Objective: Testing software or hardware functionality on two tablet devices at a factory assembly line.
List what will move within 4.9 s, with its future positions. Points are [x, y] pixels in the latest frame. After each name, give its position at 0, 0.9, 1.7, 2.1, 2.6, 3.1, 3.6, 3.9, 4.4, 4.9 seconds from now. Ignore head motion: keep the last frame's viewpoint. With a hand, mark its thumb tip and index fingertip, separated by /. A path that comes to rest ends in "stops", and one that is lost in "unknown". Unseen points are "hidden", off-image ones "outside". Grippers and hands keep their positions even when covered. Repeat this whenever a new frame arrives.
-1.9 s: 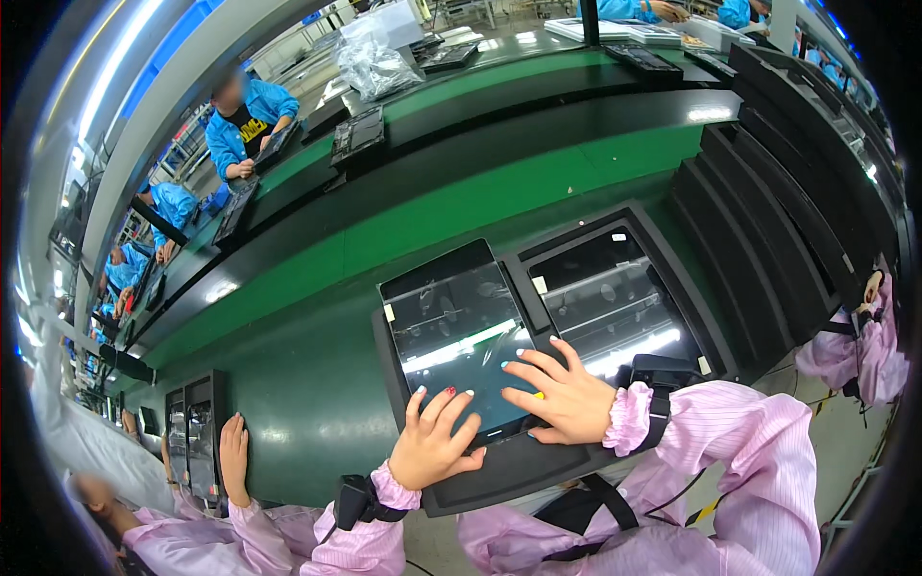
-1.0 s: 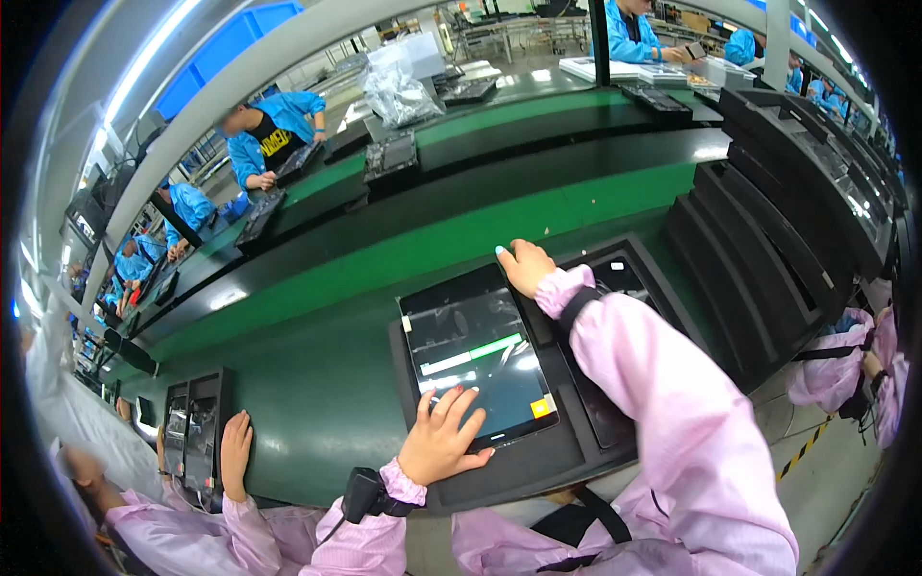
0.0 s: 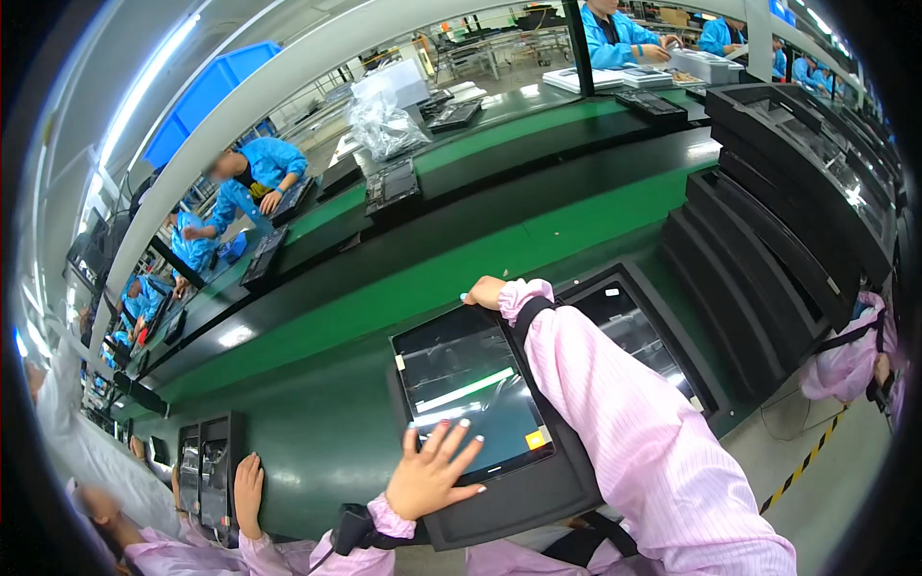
black touchscreen tablet: [471, 392] [474, 388] [481, 386] [491, 380] [497, 382] [489, 391] stops
left hand: [481, 488]/[471, 444] [529, 466]/[526, 432] [533, 464]/[525, 429] [525, 452]/[502, 401] [403, 338]/[403, 327] [402, 343]/[407, 333] [399, 347]/[405, 336] stops
right hand: [456, 305]/[464, 300] [460, 299]/[473, 296] [464, 298]/[476, 298] [485, 273]/[489, 276] [500, 498]/[483, 476] [511, 470]/[495, 450] [525, 419]/[517, 391] [525, 441]/[520, 421] stops

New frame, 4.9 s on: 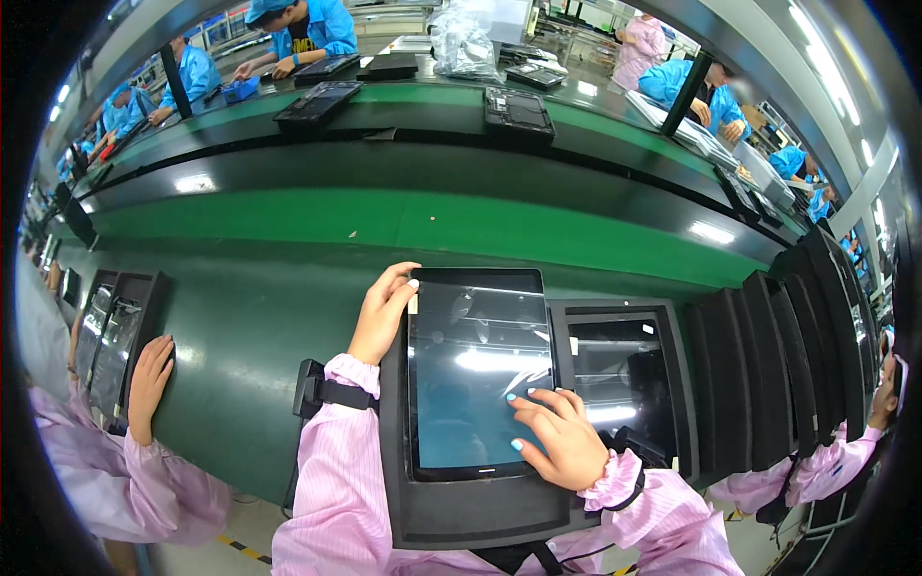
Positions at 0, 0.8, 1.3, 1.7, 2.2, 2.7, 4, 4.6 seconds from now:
black touchscreen tablet: [483, 372] [484, 382] [483, 384] [484, 382] [480, 381] [482, 384] [460, 389] [476, 385]
left hand: [411, 285]/[419, 271] [410, 283]/[421, 277] [412, 281]/[419, 278] [407, 278]/[413, 282] [402, 278]/[410, 284] [403, 279]/[412, 284] [379, 286]/[387, 290] [397, 280]/[406, 286]
right hand: [517, 445]/[518, 421] [523, 444]/[522, 429] [524, 442]/[521, 429] [525, 439]/[520, 424] [478, 507]/[469, 482] [512, 451]/[510, 430] [578, 449]/[575, 432] [508, 520]/[500, 501]

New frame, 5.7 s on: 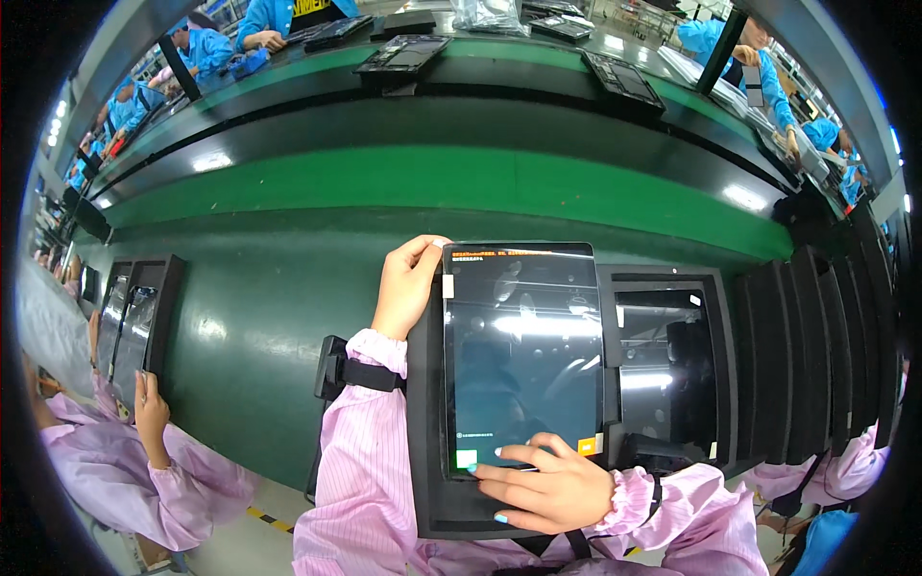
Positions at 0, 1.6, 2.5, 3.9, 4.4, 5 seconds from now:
black touchscreen tablet: [524, 357] [512, 362] [512, 372] [510, 377] [501, 379] [515, 366]
left hand: [438, 242]/[452, 249] [423, 252]/[436, 257] [413, 254]/[426, 270] [418, 258]/[433, 271] [416, 258]/[430, 270] [438, 245]/[451, 254]
right hand: [504, 512]/[488, 488] [606, 413]/[608, 386] [593, 404]/[592, 422] [592, 385]/[585, 396] [594, 402]/[591, 392] [482, 512]/[470, 489]

